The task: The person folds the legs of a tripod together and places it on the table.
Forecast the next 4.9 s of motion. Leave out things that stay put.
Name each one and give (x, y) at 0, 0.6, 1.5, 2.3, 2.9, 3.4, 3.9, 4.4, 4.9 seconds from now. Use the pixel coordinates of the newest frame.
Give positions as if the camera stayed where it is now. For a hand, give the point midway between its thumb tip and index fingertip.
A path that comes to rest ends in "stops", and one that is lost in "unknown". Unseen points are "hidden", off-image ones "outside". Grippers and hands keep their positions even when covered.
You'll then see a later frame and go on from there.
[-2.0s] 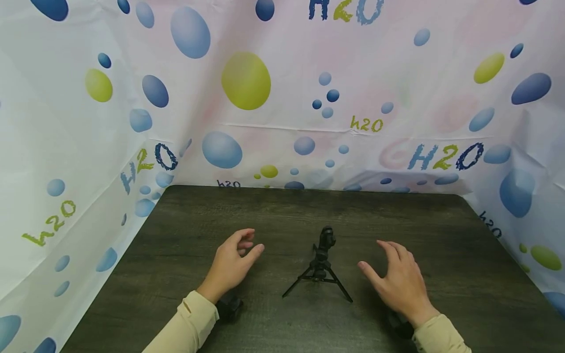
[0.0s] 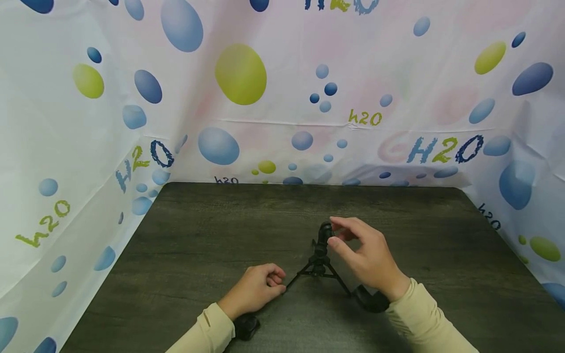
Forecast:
right hand: (330, 231) (326, 229) (324, 228) (324, 230) (323, 230) stops

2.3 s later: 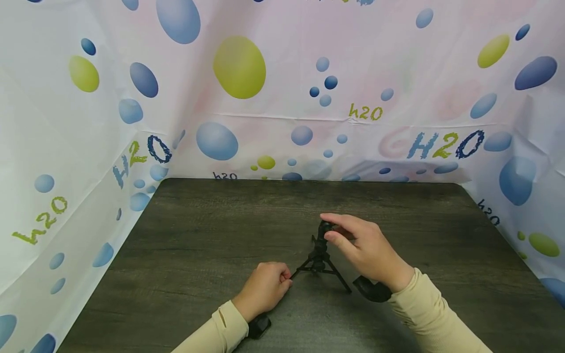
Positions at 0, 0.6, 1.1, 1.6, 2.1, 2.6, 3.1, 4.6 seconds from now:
black mini tripod: (320, 251) (319, 251) (319, 250) (318, 252) (318, 252) (317, 252) (312, 252) (308, 254)
right hand: (324, 226) (323, 227) (322, 226) (322, 227) (319, 227) (318, 228) (314, 229) (309, 231)

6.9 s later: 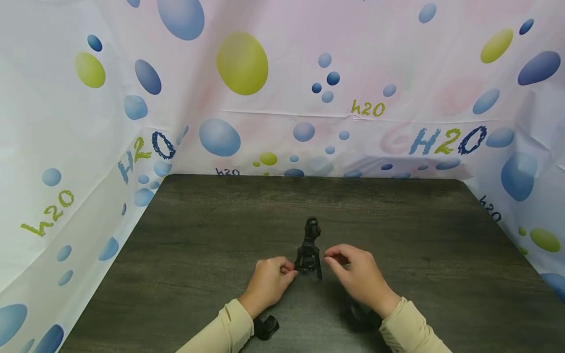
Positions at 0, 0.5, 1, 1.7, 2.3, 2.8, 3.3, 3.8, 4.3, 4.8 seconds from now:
left hand: (296, 273) (296, 273) (297, 272) (297, 272) (297, 269) (295, 263) (295, 259) (295, 257) (302, 278) (303, 274)
right hand: (324, 259) (321, 273) (320, 273) (318, 270) (316, 271) (314, 272) (307, 275) (305, 276) (319, 259) (318, 260)

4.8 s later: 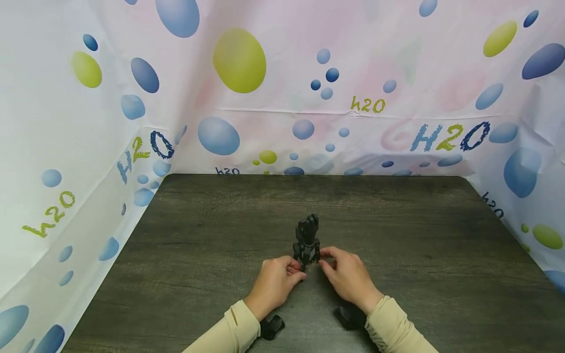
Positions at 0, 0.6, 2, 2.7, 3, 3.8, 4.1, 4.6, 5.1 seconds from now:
left hand: (303, 273) (299, 269) (298, 268) (296, 264) (295, 262) (293, 256) (294, 255) (294, 230) (312, 215)
right hand: (318, 259) (319, 262) (319, 264) (317, 267) (315, 269) (307, 273) (306, 274) (316, 259) (314, 253)

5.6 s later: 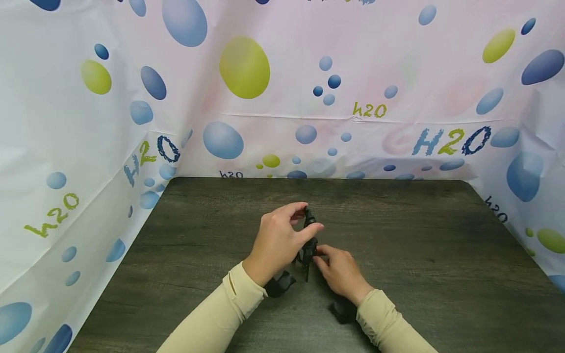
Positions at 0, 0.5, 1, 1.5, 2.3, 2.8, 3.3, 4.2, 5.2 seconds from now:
black mini tripod: (309, 245) (305, 244) (303, 239) (302, 232) (307, 236) (309, 243) (310, 250) (310, 256) (309, 259)
left hand: (315, 215) (311, 213) (301, 208) (286, 201) (274, 213) (273, 226) (274, 239) (275, 250) (275, 253)
right hand: (313, 255) (309, 260) (311, 260) (321, 253) (336, 247) (339, 249) (341, 253) (339, 257) (337, 258)

